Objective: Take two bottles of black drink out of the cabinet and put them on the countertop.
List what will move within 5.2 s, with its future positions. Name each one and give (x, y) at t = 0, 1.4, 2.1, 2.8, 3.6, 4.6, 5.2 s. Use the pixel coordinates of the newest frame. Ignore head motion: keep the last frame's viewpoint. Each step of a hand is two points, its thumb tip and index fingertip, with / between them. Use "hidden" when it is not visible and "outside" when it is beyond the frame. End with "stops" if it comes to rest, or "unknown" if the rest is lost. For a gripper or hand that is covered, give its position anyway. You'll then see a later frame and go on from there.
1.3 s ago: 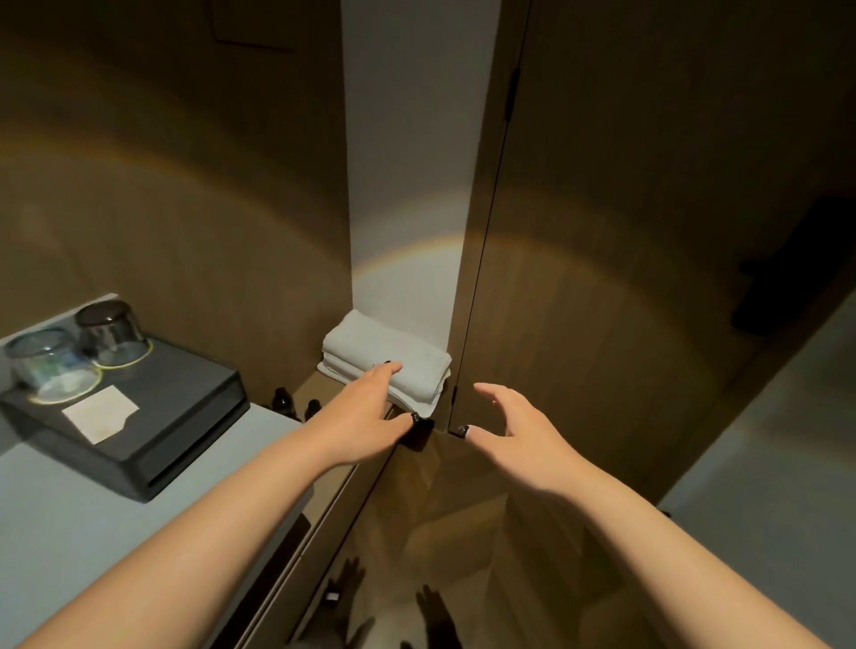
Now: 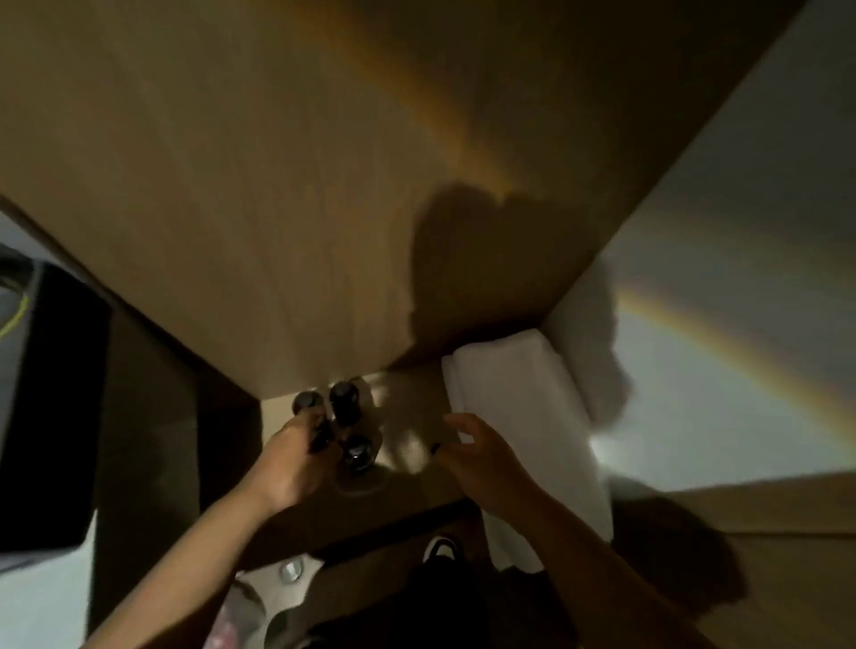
black drink bottle: (357, 454) (372, 452) (391, 451) (396, 441) (433, 517) outside hidden
black drink bottle: (322, 435) (322, 435) (317, 447) (320, 464) (316, 558) outside hidden
left hand: (339, 438)/(332, 414) (368, 450)/(359, 435) (344, 453)/(300, 442) (316, 455)/(306, 449) (322, 543)/(337, 519) outside unknown
right hand: (435, 440)/(443, 406) (374, 477)/(380, 433) (371, 465)/(377, 447) (380, 453)/(382, 443) (413, 541)/(400, 511) outside unknown

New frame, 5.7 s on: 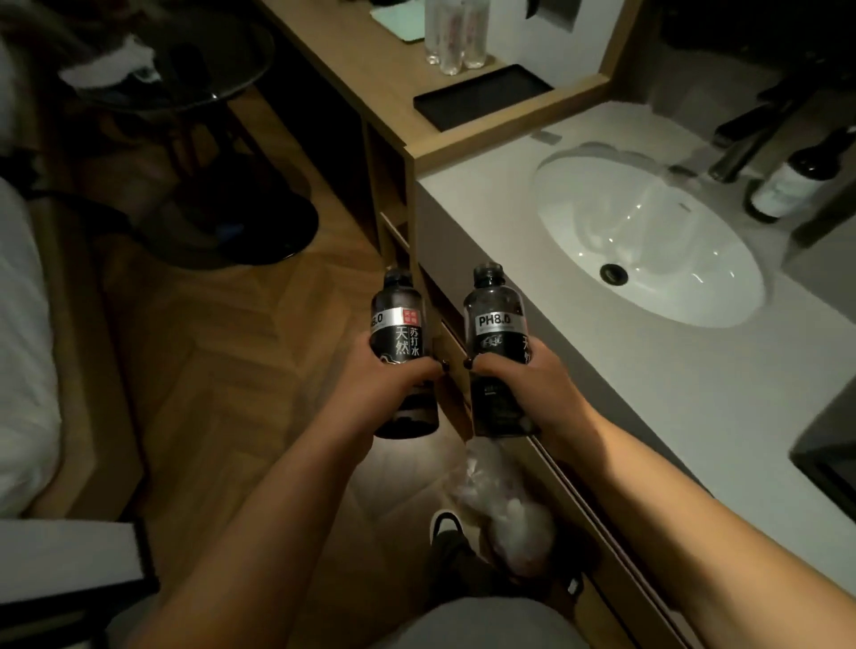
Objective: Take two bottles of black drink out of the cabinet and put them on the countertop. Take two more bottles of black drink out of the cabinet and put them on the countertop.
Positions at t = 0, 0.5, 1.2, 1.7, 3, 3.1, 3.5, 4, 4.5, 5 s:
black drink bottle: (498, 353) (442, 216) (368, 93) (410, 55) (424, 19) (425, 24) (423, 26) (420, 37) (417, 31) hidden
black drink bottle: (403, 356) (362, 216) (312, 93) (356, 49) outside (398, 0) outside (398, 11) outside outside
left hand: (444, 366)/(421, 334) (394, 220)/(378, 204) (339, 105)/(327, 94) (368, 43)/(372, 60) (398, 21)/(407, 13) (399, 23)/(408, 17) (401, 29)/(408, 5) (398, 36)/(411, 21) (399, 8)/outside outside
right hand: (472, 363)/(479, 350) (419, 222)/(429, 212) (350, 97)/(361, 87) (394, 50)/(405, 54) (410, 22)/(428, 15) (410, 25)/(429, 22) (411, 30)/(425, 21) (407, 41)/(425, 34) (410, 33)/(442, 26) (429, 10)/outside

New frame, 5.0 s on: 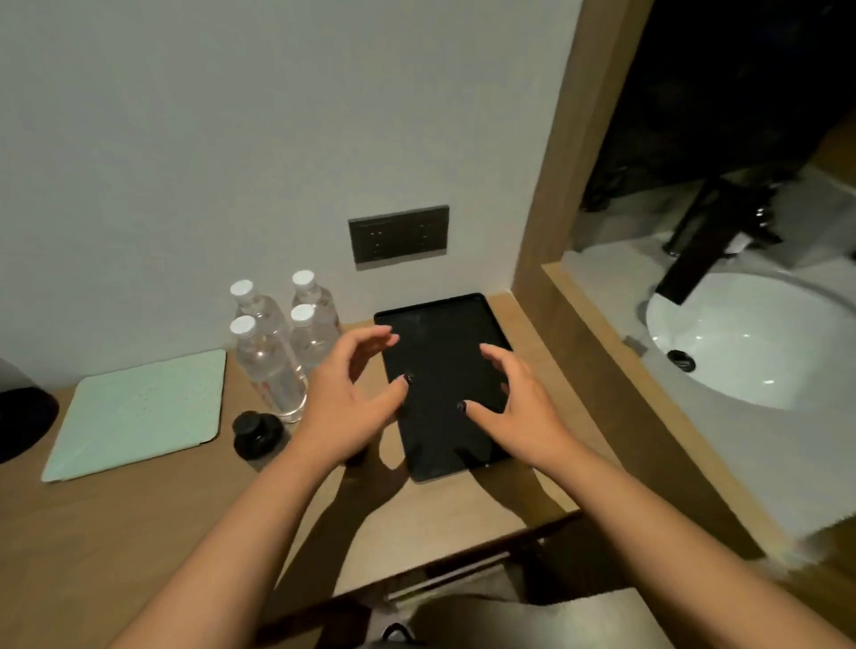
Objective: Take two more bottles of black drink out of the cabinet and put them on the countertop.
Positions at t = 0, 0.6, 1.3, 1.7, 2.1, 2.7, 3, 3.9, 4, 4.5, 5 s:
black drink bottle: hidden hidden hidden hidden hidden (847, 346) (847, 346) (847, 346) (847, 346) (847, 345) outside
left hand: (405, 381)/(394, 329) outside outside outside outside outside outside outside outside outside outside
right hand: (461, 399)/(478, 339) outside outside outside outside outside outside outside outside outside outside

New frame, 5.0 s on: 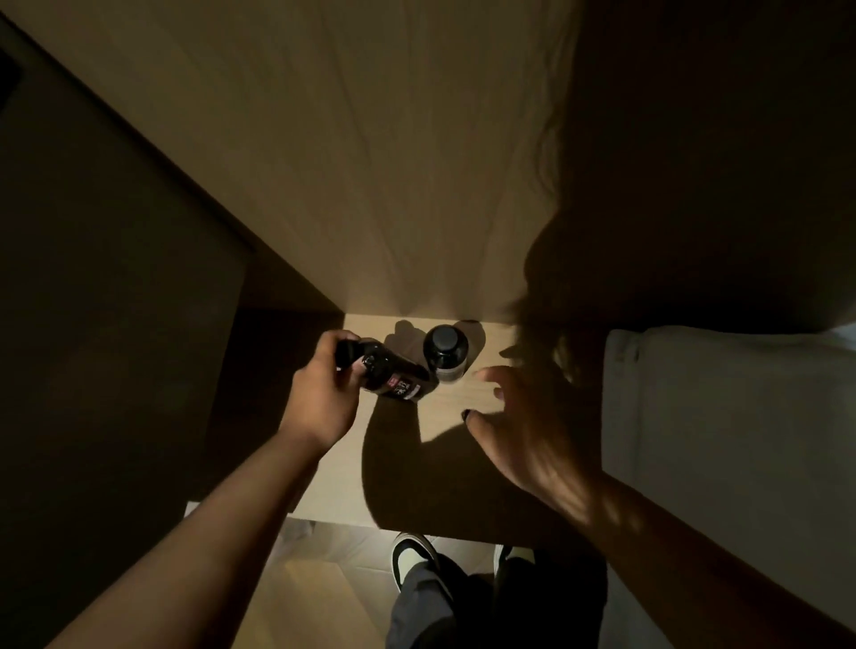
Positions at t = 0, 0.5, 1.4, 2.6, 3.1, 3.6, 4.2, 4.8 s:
black drink bottle: (388, 372) (346, 407) (327, 409) outside hidden hidden hidden hidden
black drink bottle: (445, 351) (445, 351) (440, 355) outside hidden hidden hidden hidden
left hand: (361, 361)/(359, 333) (293, 398)/(304, 361) (254, 311)/(256, 326) unknown
right hand: (464, 406)/(473, 368) (354, 458)/(367, 395) (435, 364)/(436, 315) unknown

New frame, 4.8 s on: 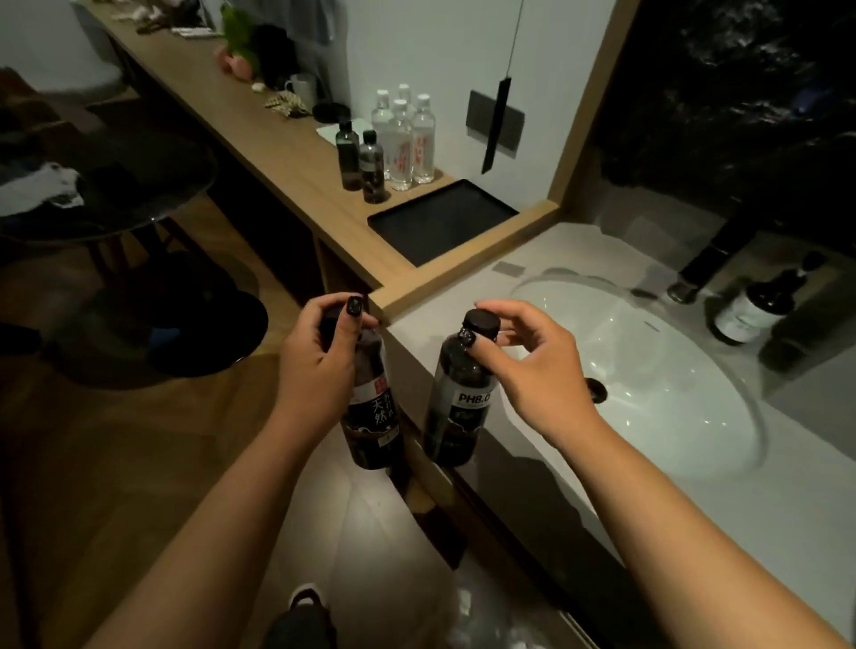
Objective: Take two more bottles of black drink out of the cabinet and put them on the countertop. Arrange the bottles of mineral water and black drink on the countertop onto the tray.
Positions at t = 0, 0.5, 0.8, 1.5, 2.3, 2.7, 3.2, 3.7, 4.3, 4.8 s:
black drink bottle: (366, 392) (231, 214) (245, 172) (288, 114) (306, 119) (309, 119) hidden hidden hidden hidden
black drink bottle: (461, 392) (365, 291) (356, 246) (362, 216) (361, 215) stops
clear water bottle with white cap: (423, 141) (423, 141) (423, 141) (423, 141) (423, 141) (423, 141) (423, 141) (422, 124) (424, 51) (458, 109)
left hand: (353, 306)/(363, 299) (253, 175)/(263, 171) (264, 144)/(271, 144) (314, 126)/(315, 113) (324, 137)/(329, 123) (358, 78)/(361, 66) (418, 90)/(429, 90) (421, 105)/(435, 108) (445, 32)/(460, 29) (451, 93)/(468, 83)
right hand: (471, 337)/(473, 306) (334, 208)/(343, 183) (322, 163)/(330, 140) (331, 145)/(340, 132) (331, 148)/(341, 136) (366, 102)/(371, 95) (415, 58)/(416, 47) (416, 86)/(425, 78) (427, 76)/(454, 65) (461, 143)/(486, 136)

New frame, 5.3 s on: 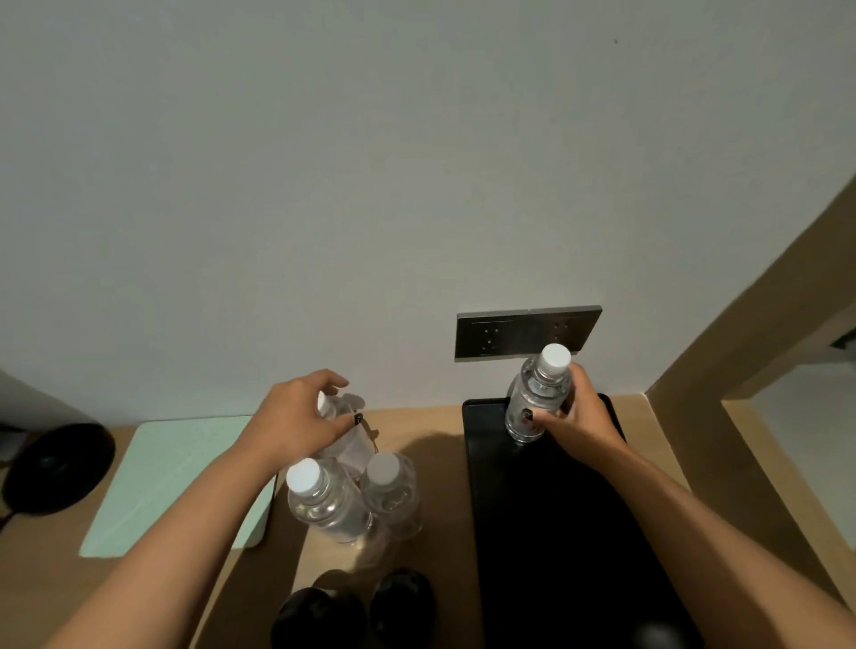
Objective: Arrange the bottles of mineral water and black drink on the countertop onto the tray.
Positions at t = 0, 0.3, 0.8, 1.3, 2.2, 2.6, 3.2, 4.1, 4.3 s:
clear water bottle with white cap: (538, 396) (538, 398) (561, 404) stops
clear water bottle with white cap: (345, 434) (330, 433) (300, 367) (393, 431) (519, 486) (524, 503) (582, 551) (668, 422) (632, 395)
clear water bottle with white cap: (393, 495) (393, 495) (393, 495) (393, 495) (393, 495) (408, 492) (401, 420) (499, 498) (479, 487)
left hand: (358, 414)/(347, 381) (349, 408)/(338, 395) (300, 333)/(296, 307) (303, 309)/(341, 226) (432, 459)/(403, 399) (441, 487)/(402, 417) (368, 349)/(341, 345) (504, 400)/(500, 410) (484, 401)/(477, 403)
right hand: (529, 415)/(546, 362) (534, 422)/(551, 372) (579, 395)/(619, 360) (443, 480)/(472, 347) (476, 483)/(496, 432) (482, 504)/(503, 450) (522, 557)/(528, 459) (628, 410)/(650, 397) (597, 413)/(618, 381)

